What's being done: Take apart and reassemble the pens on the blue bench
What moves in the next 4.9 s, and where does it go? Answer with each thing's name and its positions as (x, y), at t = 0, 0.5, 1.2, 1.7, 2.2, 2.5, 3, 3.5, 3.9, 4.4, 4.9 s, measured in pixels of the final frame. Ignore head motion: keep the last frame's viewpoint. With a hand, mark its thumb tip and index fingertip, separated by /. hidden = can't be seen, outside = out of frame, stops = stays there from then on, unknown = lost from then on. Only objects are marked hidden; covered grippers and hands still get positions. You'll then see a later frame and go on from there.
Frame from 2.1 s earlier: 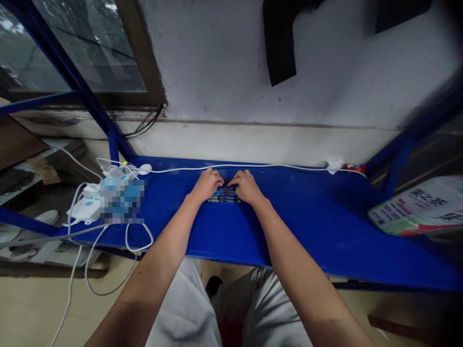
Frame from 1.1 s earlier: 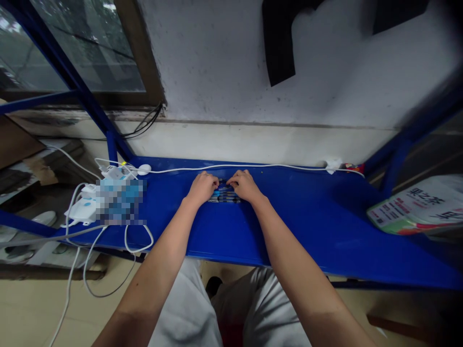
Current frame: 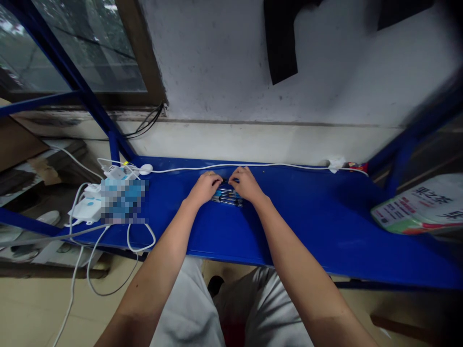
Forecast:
left hand: (219, 180)/(224, 182) (222, 181)/(227, 181) (222, 181)/(226, 181) (207, 186)/(213, 188) (213, 187)/(218, 189) (215, 186)/(220, 187) (217, 185)/(222, 186) (217, 184)/(223, 184) (215, 182)/(219, 183) (216, 182)/(218, 185) (210, 182)/(213, 183)
right hand: (230, 180)/(228, 183) (234, 180)/(230, 184) (230, 180)/(229, 179) (240, 182)/(236, 185) (241, 183)/(236, 185) (244, 181)/(240, 185) (243, 181)/(240, 186) (242, 181)/(239, 182) (234, 185)/(233, 183) (239, 179)/(235, 179) (243, 179)/(239, 180)

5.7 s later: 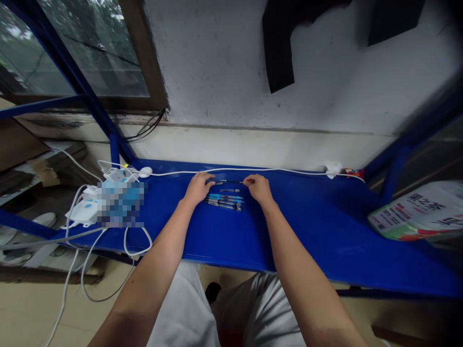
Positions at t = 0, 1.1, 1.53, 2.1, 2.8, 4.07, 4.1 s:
black and clear pen: (227, 181) (226, 182) (220, 183) (221, 188) (219, 179) (217, 175) (217, 175)
left hand: (213, 182)/(216, 178) (216, 184)/(222, 179) (212, 182)/(216, 182) (212, 188)/(217, 188) (214, 174)/(208, 170) (217, 170)/(217, 172) (218, 170)/(217, 171)
right hand: (246, 183)/(242, 183) (238, 181)/(234, 182) (230, 187)/(228, 185) (235, 188)/(231, 189) (229, 185)/(227, 186) (225, 188)/(220, 190) (225, 188)/(220, 190)

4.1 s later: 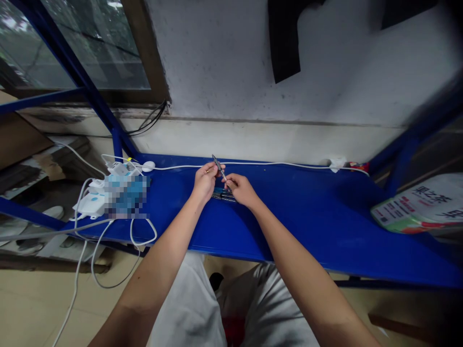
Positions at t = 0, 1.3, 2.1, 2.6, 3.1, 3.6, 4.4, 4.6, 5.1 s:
black and clear pen: (219, 169) (220, 170) (226, 168) (228, 168) (229, 169) (230, 171) (228, 202) (226, 201) (227, 197)
left hand: (220, 164)/(220, 165) (223, 165)/(222, 164) (221, 165)/(220, 165) (197, 156)/(223, 165) (196, 155)/(224, 167) (210, 160)/(222, 168) (219, 200)/(219, 197) (220, 202)/(220, 194) (225, 198)/(227, 191)
right hand: (227, 181)/(222, 183) (227, 181)/(225, 185) (253, 161)/(240, 163) (254, 162)/(245, 167) (254, 164)/(248, 166) (252, 165)/(243, 168) (247, 181)/(241, 182) (246, 181)/(240, 182) (239, 178)/(235, 178)

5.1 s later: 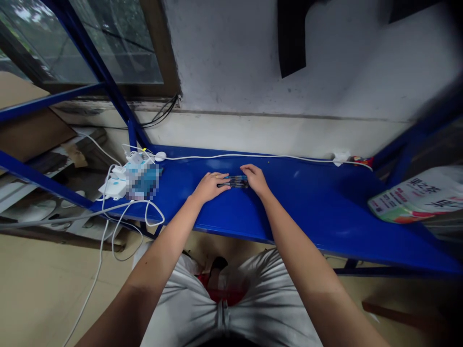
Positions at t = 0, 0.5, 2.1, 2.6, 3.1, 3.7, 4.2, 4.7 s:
smartphone: (147, 181) (147, 181) (147, 181) (147, 181) (147, 181) (145, 184) (135, 183) (147, 181)
left hand: (230, 186)/(233, 180) (230, 186)/(234, 172) (141, 198)/(139, 190) unknown
right hand: (244, 169)/(240, 169) (242, 166)/(238, 167) (256, 172)/(250, 172) stops

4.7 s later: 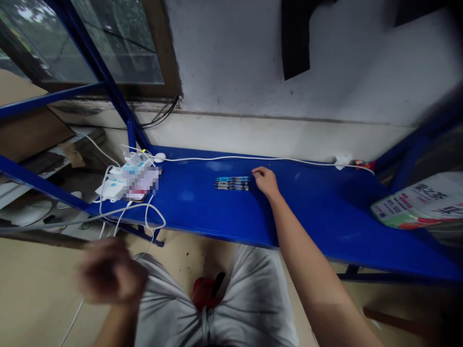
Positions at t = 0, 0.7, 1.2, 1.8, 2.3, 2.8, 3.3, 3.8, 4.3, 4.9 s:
light blue pen: (232, 178) (232, 178) (230, 168) (225, 166) (227, 165) (228, 165) (226, 166) (227, 165) (221, 163) (215, 167)
left hand: (155, 243)/(154, 216) (222, 176)/(224, 179) (227, 162)/(226, 162) (225, 163)/(224, 162) (227, 161)/(225, 162) (225, 160)/(222, 159) (227, 162)/(222, 165) (230, 165)/(226, 162) (221, 157)/(216, 161) (219, 164)/(215, 164)
right hand: (256, 174)/(251, 173) (244, 176)/(239, 176) (242, 175)/(238, 175) (234, 171)/(233, 178) (237, 171)/(236, 179) (238, 170)/(235, 176) (238, 171)/(235, 177) (238, 171)/(234, 173) (243, 170)/(239, 167) (246, 176)/(242, 175)

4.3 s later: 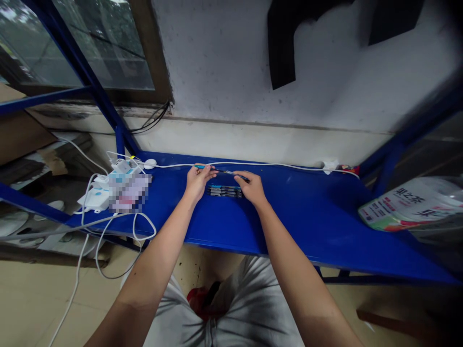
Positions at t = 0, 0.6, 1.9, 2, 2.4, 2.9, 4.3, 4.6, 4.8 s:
light blue pen: (213, 170) (206, 173) (207, 171) (207, 171) (207, 171) (214, 171) (213, 168) (222, 170) (224, 172)
left hand: (212, 164)/(207, 167) (211, 170)/(207, 171) (214, 169)/(208, 170) (214, 169)/(209, 170) (213, 169)/(209, 170) (221, 167)/(215, 170) (218, 171)/(220, 173) (226, 173)/(228, 175) (230, 176)/(230, 177)
right hand: (235, 176)/(231, 174) (238, 182)/(234, 181) (242, 182)/(241, 181) (242, 182)/(241, 180) (246, 180)/(245, 179) (234, 179)/(233, 176) (249, 179)/(243, 179) (245, 178)/(239, 179) (242, 178)/(236, 180)

